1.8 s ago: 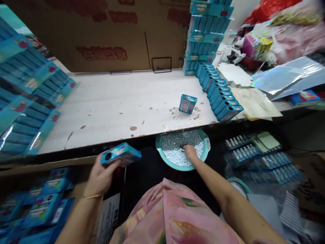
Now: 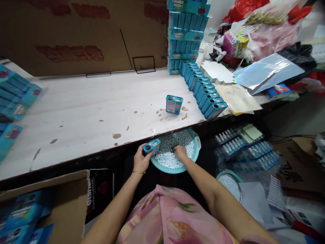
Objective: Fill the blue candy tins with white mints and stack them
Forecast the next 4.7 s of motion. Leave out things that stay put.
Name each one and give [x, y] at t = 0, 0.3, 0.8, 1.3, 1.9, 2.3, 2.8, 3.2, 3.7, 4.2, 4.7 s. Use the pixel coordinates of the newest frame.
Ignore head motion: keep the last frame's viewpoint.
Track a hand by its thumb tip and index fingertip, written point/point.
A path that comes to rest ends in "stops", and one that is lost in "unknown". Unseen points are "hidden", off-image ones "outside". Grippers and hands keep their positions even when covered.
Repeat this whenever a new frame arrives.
blue candy tin: [151, 146] [149, 147] [161, 148] [162, 148] [150, 148] [155, 147] [162, 150] [161, 149] [153, 148] [158, 148] [163, 150]
left hand: [153, 151]/[148, 144] [151, 150]/[146, 144] [160, 152]/[160, 144] [161, 152]/[161, 144] [151, 151]/[147, 145] [156, 151]/[152, 144] [162, 154]/[161, 146] [160, 153]/[159, 146] [153, 152]/[149, 146] [157, 151]/[155, 144] [161, 154]/[161, 146]
right hand: [178, 151]/[174, 151] [177, 151]/[173, 149] [183, 144]/[178, 146] [184, 145]/[181, 146] [173, 152]/[170, 151] [184, 147]/[179, 146] [178, 147]/[177, 149] [185, 146]/[183, 148] [174, 152]/[170, 151] [184, 145]/[179, 145] [179, 145]/[177, 148]

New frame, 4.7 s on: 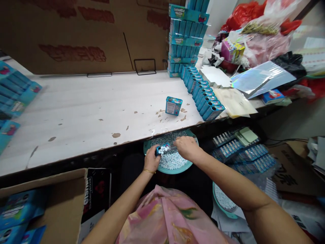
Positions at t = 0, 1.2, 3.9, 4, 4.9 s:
metal scoop: [168, 147] [175, 148] [172, 140] [168, 144] [169, 149]
blue candy tin: [162, 150] [155, 148] [171, 112] stops
blue candy tin: hidden hidden [20, 240] [35, 231] [141, 167]
left hand: [159, 154]/[160, 146] [154, 152]/[153, 145] [34, 236]/[12, 227] unknown
right hand: [178, 145]/[176, 148] [184, 148]/[179, 149] [175, 149]/[175, 144] [172, 152]/[173, 147] [173, 152]/[168, 151]

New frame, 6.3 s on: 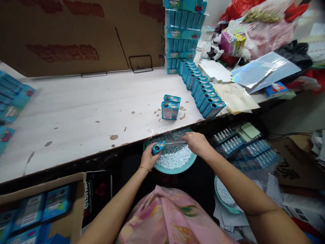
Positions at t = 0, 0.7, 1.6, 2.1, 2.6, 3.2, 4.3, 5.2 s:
metal scoop: [176, 142] [170, 145] [169, 144] [170, 150] [172, 144] [168, 147] [173, 146] [179, 144]
blue candy tin: [158, 147] [145, 148] [162, 149] [147, 149] [151, 149] [160, 150] [151, 148] [157, 150]
left hand: [160, 152]/[158, 143] [149, 153]/[144, 145] [161, 153]/[160, 145] [151, 153]/[146, 146] [154, 153]/[150, 145] [160, 154]/[159, 145] [153, 153]/[150, 145] [157, 155]/[155, 146]
right hand: [188, 141]/[184, 143] [177, 147]/[173, 146] [177, 145]/[176, 147] [175, 152]/[171, 151] [181, 146]/[176, 144] [177, 146]/[176, 149] [181, 147]/[176, 146] [191, 144]/[185, 145]

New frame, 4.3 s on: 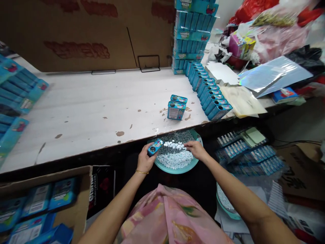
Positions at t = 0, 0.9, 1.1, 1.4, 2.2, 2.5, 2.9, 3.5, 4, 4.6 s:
metal scoop: [177, 146] [183, 144] [178, 151] [173, 152] [171, 149] [174, 149] [177, 143] [173, 116] [173, 141] [171, 153]
blue candy tin: [155, 147] [160, 149] [156, 150] [151, 149] [164, 149] [163, 149] [163, 149] [176, 117] stops
blue candy tin: [63, 192] [63, 192] [63, 192] [63, 192] [63, 192] [63, 192] [63, 192] [63, 192] [61, 190] [53, 195]
left hand: [157, 152]/[154, 143] [160, 153]/[159, 145] [158, 154]/[156, 146] [154, 153]/[151, 145] [162, 155]/[164, 145] [162, 154]/[163, 145] [159, 156]/[164, 145] [98, 153]/[88, 146] [76, 191]/[55, 188] [48, 206]/[29, 180]
right hand: [185, 148]/[180, 146] [195, 145]/[189, 146] [186, 150]/[182, 151] [176, 151]/[173, 151] [181, 147]/[179, 151] [184, 148]/[182, 150] [182, 152]/[181, 141] [182, 121]/[179, 113] [178, 147]/[175, 139] [177, 156]/[175, 155]

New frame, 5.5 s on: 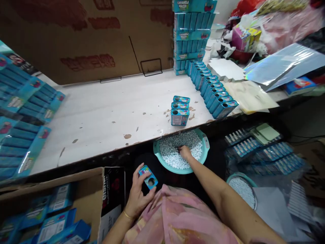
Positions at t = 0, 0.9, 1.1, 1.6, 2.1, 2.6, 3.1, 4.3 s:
metal scoop: [179, 148] [183, 148] [184, 148] [186, 147] [177, 150] [183, 145] [176, 148] [179, 149]
blue candy tin: [148, 177] [171, 149] [174, 150] [169, 150] [158, 149] [169, 148] [170, 149] [156, 147]
left hand: [153, 185]/[151, 175] [172, 154]/[172, 145] [174, 155]/[176, 146] [169, 154]/[168, 146] [160, 153]/[155, 147] [168, 152]/[167, 144] [170, 154]/[170, 145] [158, 152]/[154, 145]
right hand: [180, 151]/[176, 150] [193, 148]/[188, 148] [194, 146]/[191, 148] [199, 145]/[195, 148] [180, 152]/[175, 150] [193, 146]/[187, 146] [185, 146]/[184, 148] [184, 151]/[180, 149]

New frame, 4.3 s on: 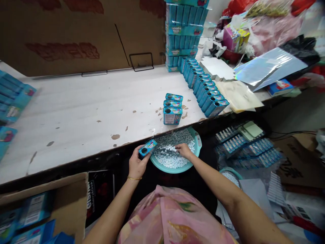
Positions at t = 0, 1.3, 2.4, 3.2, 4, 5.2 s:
metal scoop: [172, 148] [178, 150] [171, 147] [199, 118] [170, 109] hidden
blue candy tin: [148, 148] [153, 149] [164, 149] [170, 132] hidden [179, 104]
left hand: [150, 153]/[145, 146] [154, 153]/[152, 146] [161, 155]/[162, 146] [169, 139]/[168, 128] unknown
right hand: [177, 150]/[173, 149] [185, 149]/[183, 150] [182, 146]/[180, 148] [196, 130]/[197, 126] [179, 116]/[172, 103] unknown

